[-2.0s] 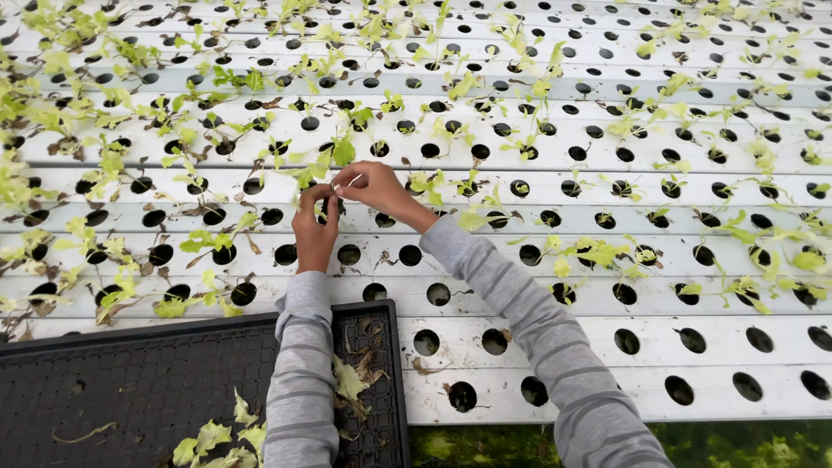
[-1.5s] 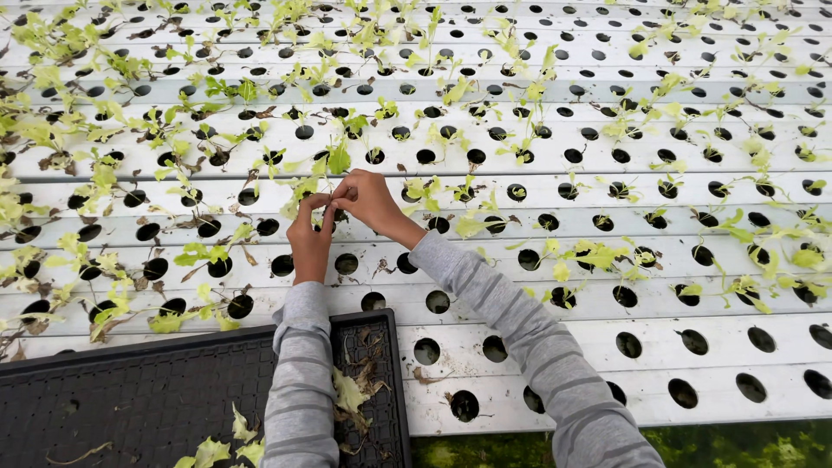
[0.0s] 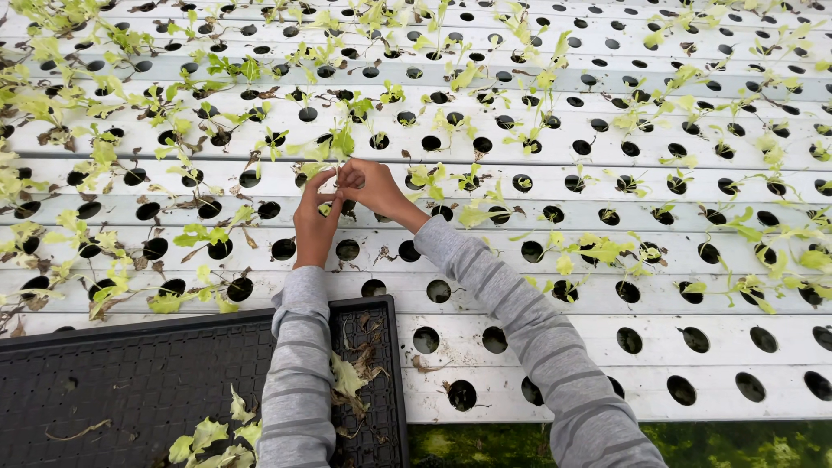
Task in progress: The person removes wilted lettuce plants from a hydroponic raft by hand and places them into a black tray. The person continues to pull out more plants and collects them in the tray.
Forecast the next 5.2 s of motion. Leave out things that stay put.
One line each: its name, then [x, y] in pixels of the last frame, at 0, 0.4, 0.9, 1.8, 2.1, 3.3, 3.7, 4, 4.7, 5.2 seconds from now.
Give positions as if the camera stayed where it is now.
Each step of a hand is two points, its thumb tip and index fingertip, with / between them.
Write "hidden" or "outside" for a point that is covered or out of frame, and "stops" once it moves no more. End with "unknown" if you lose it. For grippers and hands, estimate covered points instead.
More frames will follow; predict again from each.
leafy lettuce seedling with dark root plug: [330, 172] [336, 173] [336, 170] [337, 167] [334, 169] [327, 181] [334, 182] [342, 183] [384, 181] [404, 172]
left hand: [339, 196]/[333, 173] [345, 200]/[344, 173] [347, 200]/[344, 169] [346, 199]/[348, 170] [344, 201]/[346, 171] [340, 198]/[342, 173] [346, 199]/[342, 186] [357, 206]/[348, 203] [353, 202]/[351, 195] [345, 200]/[352, 193]
right hand: [334, 192]/[337, 180] [345, 196]/[344, 192] [343, 194]/[337, 189] [356, 192]/[351, 192] [359, 191]/[348, 199] [387, 361]/[379, 347] [363, 193]/[366, 186] [352, 187]/[352, 177] [385, 170]/[378, 161] [405, 162]/[398, 154]

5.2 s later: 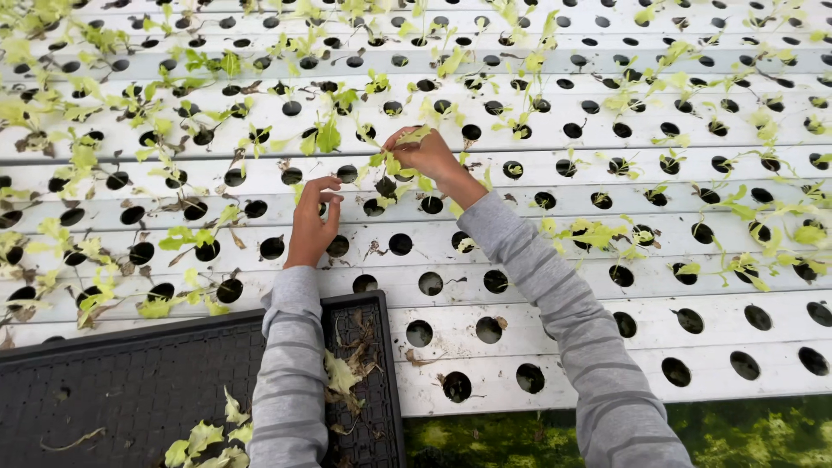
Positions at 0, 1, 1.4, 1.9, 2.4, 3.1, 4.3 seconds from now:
leafy lettuce seedling with dark root plug: [391, 164] [406, 137] [386, 142] [404, 147] [405, 155] stops
left hand: [332, 196]/[338, 188] [324, 197]/[328, 183] [314, 192]/[321, 181] [314, 192]/[322, 182] [316, 192]/[324, 183] [303, 194]/[312, 187] outside
right hand: [393, 153]/[385, 146] [409, 127]/[405, 119] [382, 131]/[391, 125] [406, 136]/[414, 134] [404, 148]/[408, 146] [352, 215]/[338, 208] [463, 459]/[449, 400]

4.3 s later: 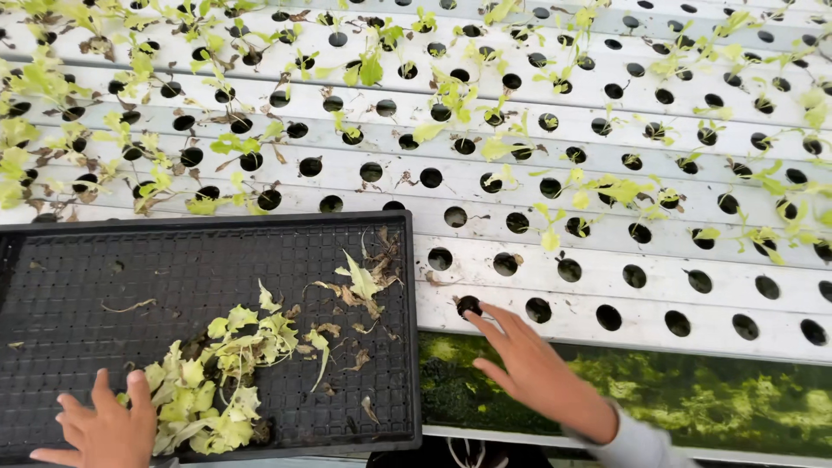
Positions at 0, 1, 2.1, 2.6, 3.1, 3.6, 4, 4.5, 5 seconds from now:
pile of wilted lettuce plants: [212, 377] [212, 377] [276, 352] [276, 360] [300, 356] [289, 343] [285, 335] [273, 337] [273, 337]
pale wilted lettuce leaf: [361, 279] [361, 279] [345, 276] [266, 305] hidden hidden hidden hidden hidden
left hand: [138, 373]/[100, 382] [229, 415]/[226, 390] [185, 373]/[241, 343] [227, 396]/[225, 308] [277, 393]/[281, 323] [261, 370]/[268, 303] [233, 347]/[259, 292] [256, 164]/[271, 150] [297, 132]/[306, 119]
right hand: [474, 363]/[467, 312] [393, 445]/[378, 409] [322, 324]/[334, 281] [281, 351]/[255, 308] [297, 355]/[276, 319] [281, 348]/[271, 279] [290, 339]/[267, 281] [277, 287]/[240, 261] [298, 286]/[290, 288]

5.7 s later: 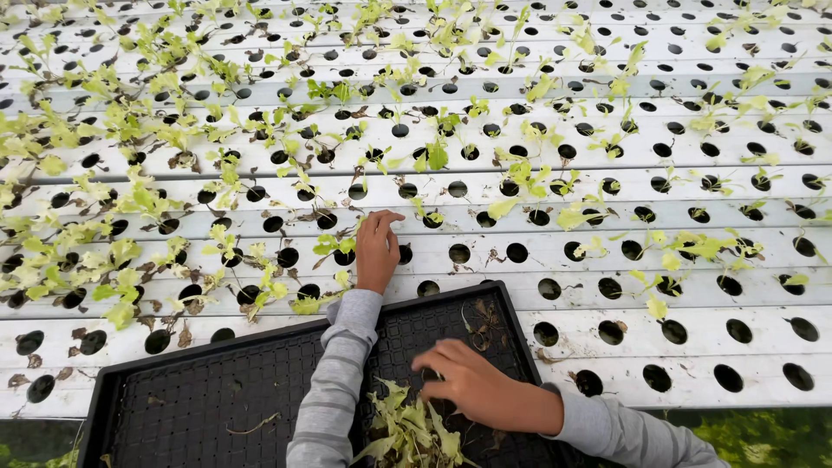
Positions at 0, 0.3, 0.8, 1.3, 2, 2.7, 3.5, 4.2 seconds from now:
small pale lettuce seedling with root plug: hidden hidden [355, 185] [355, 185] [355, 185] [309, 215] [306, 223] [307, 234]
left hand: [388, 230]/[400, 218] [388, 232]/[403, 220] [352, 231]/[371, 224] [281, 255]/[294, 245] [288, 245]/[306, 235] [286, 244]/[303, 236] [319, 238]/[312, 224] [318, 239]/[323, 233]
right hand: [441, 382]/[423, 395] [453, 436]/[445, 416] [422, 284]/[419, 271] [416, 305]/[416, 306] [376, 225]/[375, 223] [323, 223]/[324, 221] [318, 209]/[317, 203] [319, 231]/[321, 226]

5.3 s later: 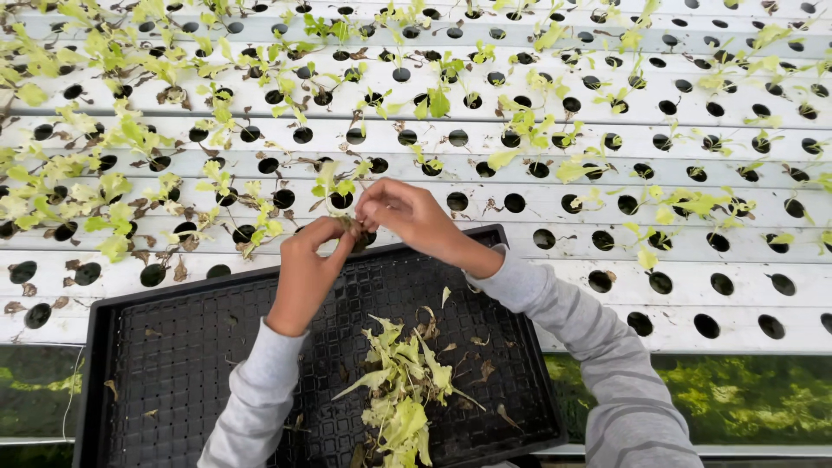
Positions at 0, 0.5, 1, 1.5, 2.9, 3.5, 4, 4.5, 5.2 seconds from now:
small pale lettuce seedling with root plug: [343, 218] [369, 294] [369, 317] [380, 312] [383, 319] [387, 321] [394, 319] [383, 322] [392, 332]
left hand: [352, 227]/[356, 233] [356, 298]/[363, 290] [368, 310]/[374, 304] [377, 303]/[378, 299] [378, 313]/[380, 305] [372, 307]/[380, 302] [371, 309]/[379, 315] [372, 312]/[381, 310] [371, 316]/[374, 310]
right hand: [366, 209]/[357, 207] [379, 292]/[376, 286] [388, 308]/[381, 299] [382, 312]/[383, 294] [401, 288]/[401, 286] [393, 297]/[391, 284] [395, 294]/[388, 292] [398, 295]/[388, 296] [383, 312]/[385, 305]

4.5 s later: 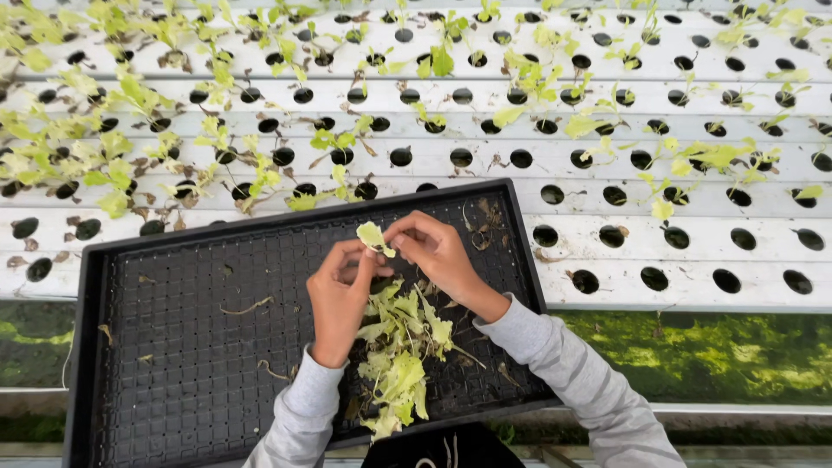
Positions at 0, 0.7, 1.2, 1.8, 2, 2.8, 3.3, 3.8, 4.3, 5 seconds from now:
small pale lettuce seedling with root plug: [376, 243] [385, 252] [385, 252] [382, 255] [375, 261] [362, 261] [389, 267] [490, 201] [637, 141] [606, 167]
left hand: [368, 251]/[377, 250] [368, 256]/[371, 249] [362, 255]/[366, 246] [365, 257]/[365, 250] [369, 261]/[363, 250] [351, 253]/[352, 249] [383, 261]/[386, 246] [480, 209]/[485, 191] [537, 141]/[540, 143] [539, 172]/[534, 154]
right hand: [396, 236]/[385, 236] [380, 253]/[382, 246] [384, 253]/[386, 242] [391, 247]/[389, 251] [382, 254]/[379, 256] [467, 358]/[420, 349] [443, 334]/[458, 298] [495, 210]/[491, 194] [625, 131]/[627, 118] [604, 152]/[602, 141]

